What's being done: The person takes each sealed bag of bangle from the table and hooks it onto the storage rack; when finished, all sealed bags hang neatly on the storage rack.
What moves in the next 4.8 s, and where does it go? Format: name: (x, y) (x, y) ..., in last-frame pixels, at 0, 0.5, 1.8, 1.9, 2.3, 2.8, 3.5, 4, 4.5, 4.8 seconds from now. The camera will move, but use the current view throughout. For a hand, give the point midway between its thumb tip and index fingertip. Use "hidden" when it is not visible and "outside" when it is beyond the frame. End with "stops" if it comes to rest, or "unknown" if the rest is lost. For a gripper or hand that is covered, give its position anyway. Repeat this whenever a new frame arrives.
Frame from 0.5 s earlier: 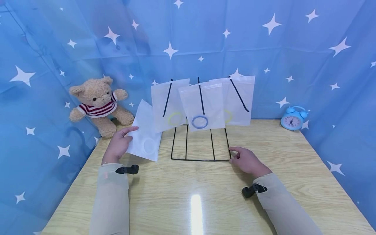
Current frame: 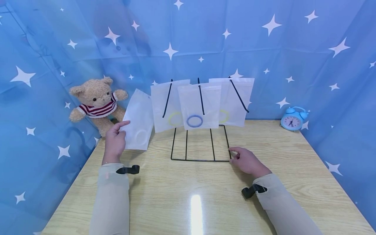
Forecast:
sealed bag with white bangle: (137, 121) (130, 115) (147, 121) (151, 123) (163, 132) (176, 139) (185, 135) (184, 131) (185, 123) (187, 119)
left hand: (130, 125) (119, 123) (133, 127) (136, 127) (148, 132) (160, 134) (167, 134) (165, 132) (168, 129) (173, 130)

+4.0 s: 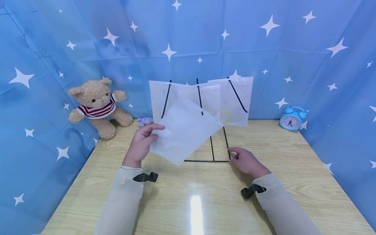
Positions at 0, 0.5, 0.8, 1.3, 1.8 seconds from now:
sealed bag with white bangle: (183, 131) (183, 124) (186, 120) (185, 116) (187, 113)
left hand: (164, 133) (167, 130) (172, 130) (177, 132) (180, 127)

